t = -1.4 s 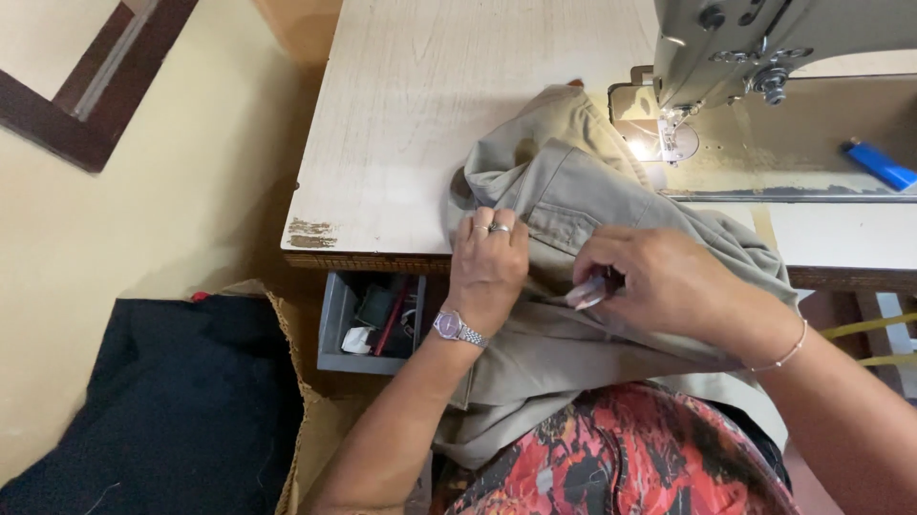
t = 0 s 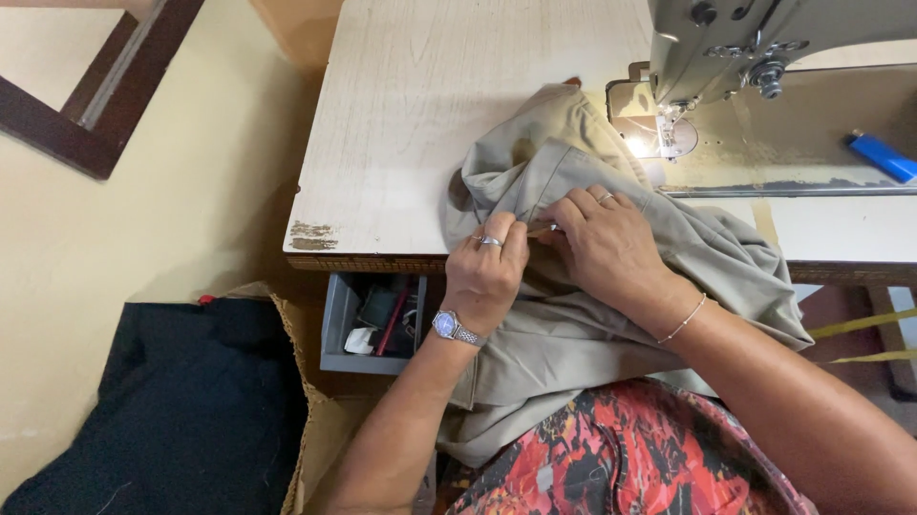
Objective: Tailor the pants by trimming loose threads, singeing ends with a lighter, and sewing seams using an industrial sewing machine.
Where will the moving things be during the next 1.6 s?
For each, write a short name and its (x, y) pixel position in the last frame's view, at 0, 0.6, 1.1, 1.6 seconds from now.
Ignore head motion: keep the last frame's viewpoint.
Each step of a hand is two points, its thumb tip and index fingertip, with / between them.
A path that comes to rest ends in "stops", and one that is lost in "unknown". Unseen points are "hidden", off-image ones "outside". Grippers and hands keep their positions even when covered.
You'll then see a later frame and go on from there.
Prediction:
khaki pants: (587, 250) (590, 255) (615, 291) (615, 291)
small metal thread snips: (555, 227) (622, 408) hidden hidden
left hand: (518, 228)/(517, 231) (504, 224)/(507, 226) (600, 490)/(542, 463) (379, 348)/(392, 350)
right hand: (548, 231)/(555, 221) (574, 436)/(634, 406) unknown

